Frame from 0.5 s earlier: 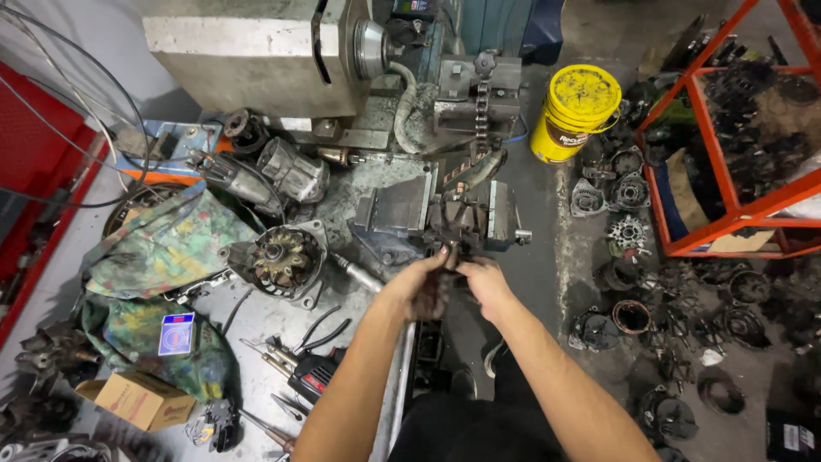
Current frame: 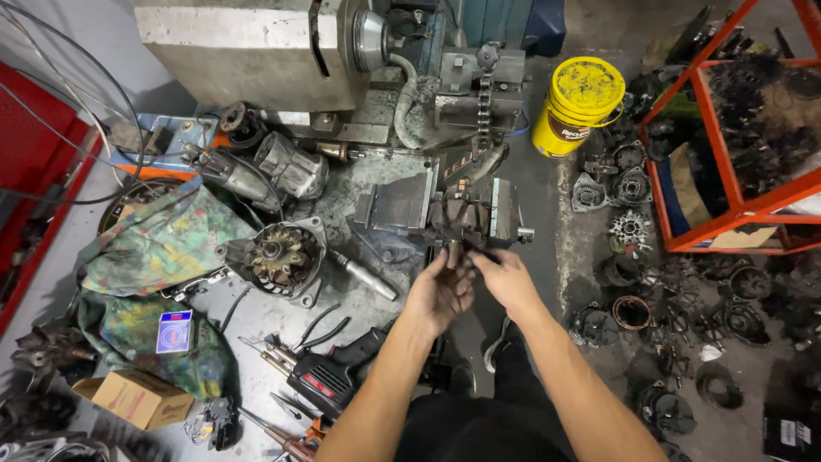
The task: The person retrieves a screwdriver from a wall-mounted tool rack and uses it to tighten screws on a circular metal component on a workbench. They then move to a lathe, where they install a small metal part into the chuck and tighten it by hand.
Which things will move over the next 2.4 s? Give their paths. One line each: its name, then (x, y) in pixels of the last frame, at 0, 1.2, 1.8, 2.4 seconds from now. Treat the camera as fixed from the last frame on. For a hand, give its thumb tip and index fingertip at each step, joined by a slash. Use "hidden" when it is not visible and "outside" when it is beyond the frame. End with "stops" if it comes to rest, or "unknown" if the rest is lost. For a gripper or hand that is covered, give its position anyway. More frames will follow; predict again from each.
left hand: (447, 249)/(457, 266) (462, 251)/(448, 260) (439, 241)/(448, 258) (443, 235)/(451, 244)
right hand: (464, 251)/(469, 260) (461, 257)/(452, 266) (574, 337)/(544, 342) (619, 398)/(594, 396)

